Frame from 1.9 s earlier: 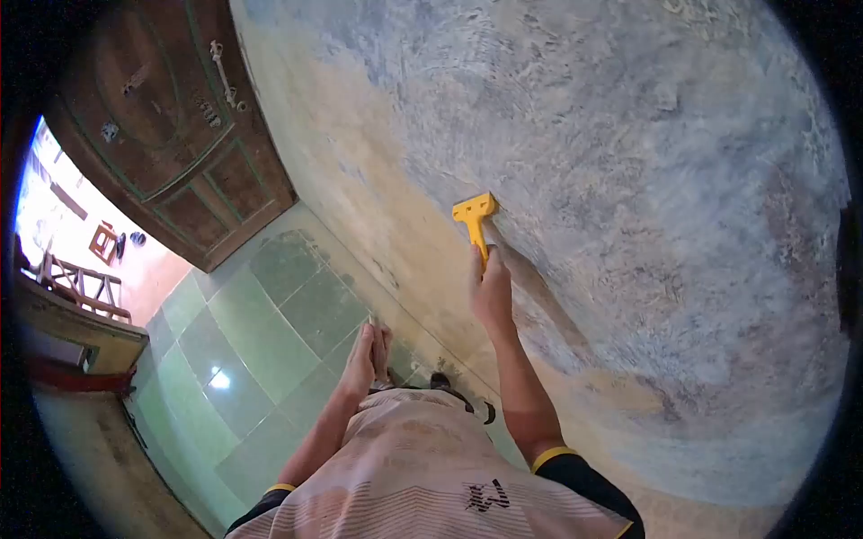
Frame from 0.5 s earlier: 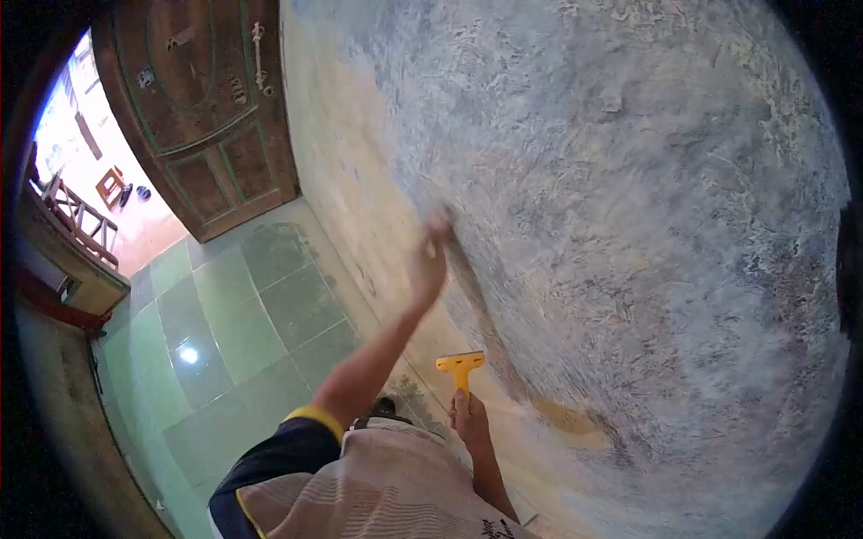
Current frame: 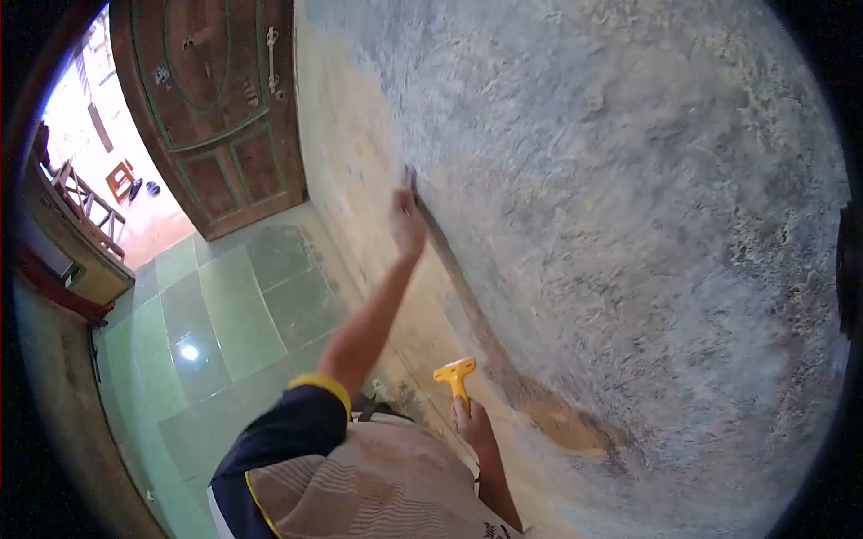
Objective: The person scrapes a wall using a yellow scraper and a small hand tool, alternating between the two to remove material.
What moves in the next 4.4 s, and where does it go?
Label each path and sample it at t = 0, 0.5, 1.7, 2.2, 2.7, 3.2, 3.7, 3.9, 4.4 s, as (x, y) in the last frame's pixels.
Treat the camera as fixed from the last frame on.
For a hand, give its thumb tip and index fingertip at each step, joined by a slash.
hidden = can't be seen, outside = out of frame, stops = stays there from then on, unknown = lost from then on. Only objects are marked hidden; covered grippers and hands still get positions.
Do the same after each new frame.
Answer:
yellow scraper: (456, 376) (429, 358) (306, 332) (237, 293) (224, 242) (281, 229) (276, 201) (273, 187) (272, 173)
folded piece of sandpaper: (409, 181) (340, 325) (216, 323) (196, 285) (196, 252) (252, 221) (269, 171) (273, 161) (268, 139)
left hand: (408, 191)/(411, 189) (329, 325)/(335, 326) (226, 328)/(236, 323) (210, 291)/(210, 291) (207, 259)/(205, 261) (258, 229)/(256, 230) (273, 179)/(271, 188) (274, 170)/(271, 172) (268, 146)/(267, 148)
right hand: (457, 397)/(455, 410) (431, 382)/(435, 397) (295, 360)/(305, 374) (236, 314)/(256, 315) (230, 257)/(246, 250) (278, 241)/(294, 234) (272, 209)/(291, 208) (266, 195)/(284, 192) (261, 179)/(278, 184)

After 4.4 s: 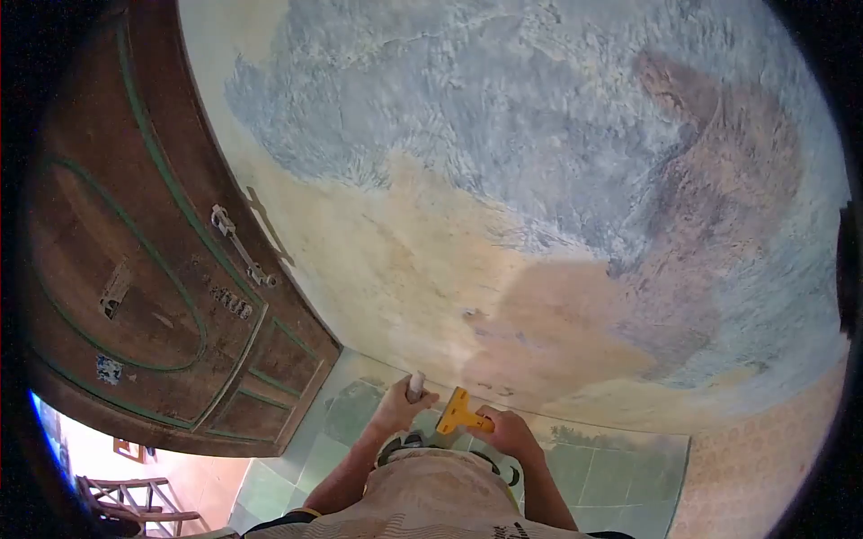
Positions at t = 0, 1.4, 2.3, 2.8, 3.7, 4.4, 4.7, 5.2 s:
yellow scraper: (461, 415) (402, 329) (386, 218) (381, 214) (358, 206) (348, 240) (335, 239) (318, 173)
folded piece of sandpaper: (415, 387) (380, 358) (370, 237) (361, 233) (337, 223) (319, 255) (309, 257) (287, 190)
left hand: (438, 399)/(425, 396) (387, 347)/(398, 343) (371, 225)/(394, 237) (362, 218)/(382, 234) (342, 206)/(358, 223) (324, 239)/(340, 251) (314, 243)/(328, 247) (302, 177)/(307, 178)
right hand: (466, 434)/(477, 418) (416, 349)/(410, 357) (387, 235)/(384, 270) (383, 233)/(377, 266) (362, 222)/(359, 253) (352, 250)/(346, 272) (332, 243)/(326, 262) (304, 192)/(295, 212)

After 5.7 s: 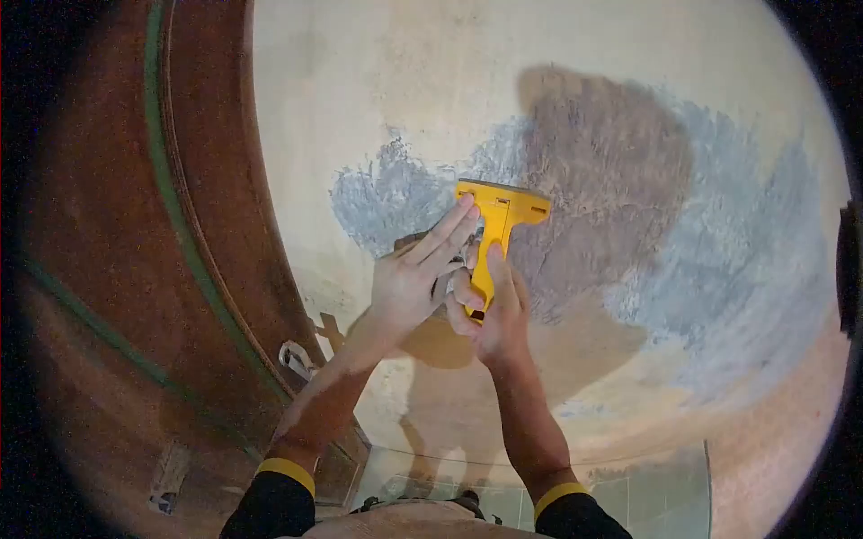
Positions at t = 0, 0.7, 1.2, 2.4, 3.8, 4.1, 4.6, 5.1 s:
yellow scraper: (500, 217) (501, 192) (513, 208) (498, 444) (586, 415) (580, 410) (569, 407) (561, 406)
left hand: (451, 266)/(471, 215) (454, 248)/(478, 182) (465, 260)/(495, 197) (472, 456)/(478, 447) (586, 404)/(571, 416) (580, 400)/(568, 403) (555, 398)/(554, 404) (534, 400)/(551, 395)
right hand: (502, 244)/(468, 264) (497, 213)/(469, 230) (507, 229)/(479, 243) (480, 443)/(469, 454) (584, 423)/(591, 421) (576, 418)/(585, 418) stops

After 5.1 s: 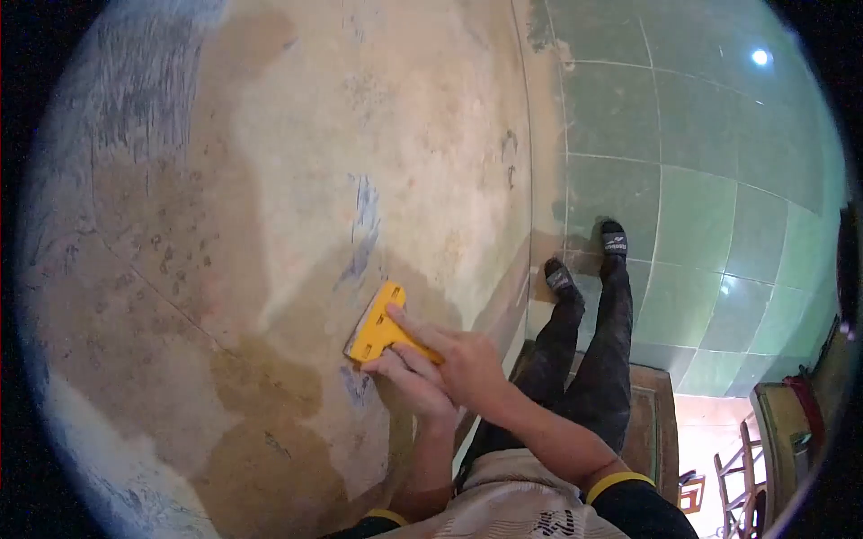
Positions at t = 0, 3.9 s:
yellow scraper: (382, 327) (387, 255)
left hand: (389, 347)/(368, 329) (372, 298)/(387, 276)
right hand: (402, 347)/(395, 301) (404, 290)/(403, 242)

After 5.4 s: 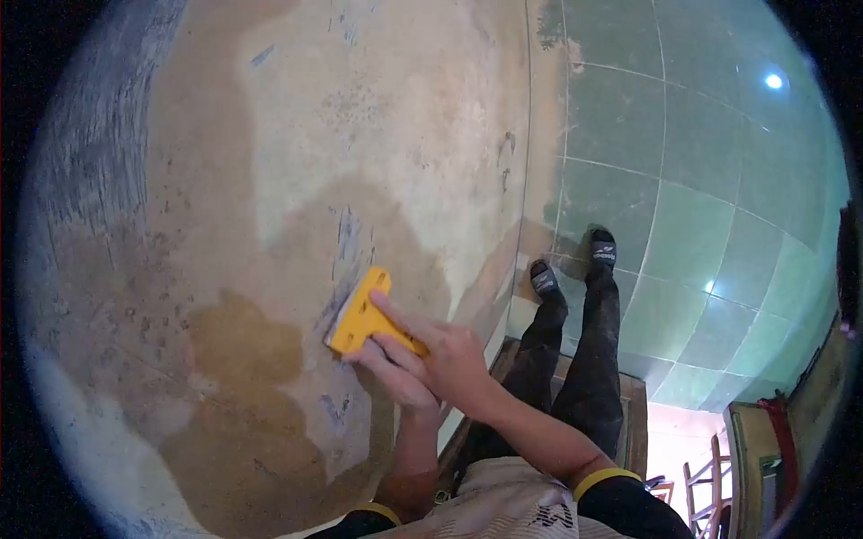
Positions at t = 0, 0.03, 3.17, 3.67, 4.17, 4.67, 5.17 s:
yellow scraper: (365, 317) (364, 308) (372, 298) (370, 307) (367, 295) (364, 275) (364, 304)
left hand: (357, 338)/(361, 308) (344, 334)/(362, 299) (370, 325)/(373, 304) (365, 339)/(360, 318) (365, 328)/(352, 314) (357, 311)/(352, 285) (365, 316)/(363, 296)
right hand: (385, 339)/(381, 290) (383, 336)/(380, 287) (389, 331)/(388, 283) (389, 327)/(388, 278) (388, 321)/(387, 273) (387, 307)/(385, 256) (386, 321)/(381, 270)

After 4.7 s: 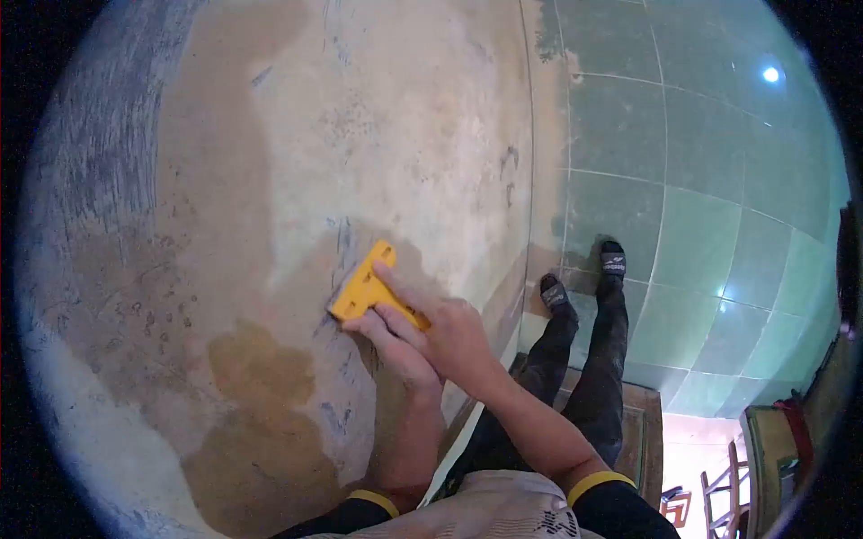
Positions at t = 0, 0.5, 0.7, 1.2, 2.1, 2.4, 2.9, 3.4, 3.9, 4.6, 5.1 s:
yellow scraper: (367, 287) (366, 315) (366, 278) (366, 243) (372, 332) (385, 390) (385, 366) (375, 364) (377, 395) (390, 403) (392, 411)
left hand: (362, 324)/(356, 298) (370, 329)/(368, 310) (356, 316)/(364, 292) (354, 296)/(344, 281) (352, 374)/(363, 346) (375, 398)/(370, 387) (383, 384)/(370, 373) (384, 399)/(372, 388) (398, 407)/(382, 394) (402, 420)/(390, 409) (387, 428)/(385, 417)
right hand: (387, 317)/(385, 268) (386, 331)/(381, 280) (382, 316)/(377, 264) (382, 286)/(382, 236) (385, 370)/(385, 326) (399, 408)/(395, 373) (393, 402)/(393, 366) (392, 395)/(389, 355) (392, 422)/(384, 386) (402, 430)/(397, 400) (399, 435)/(395, 404)

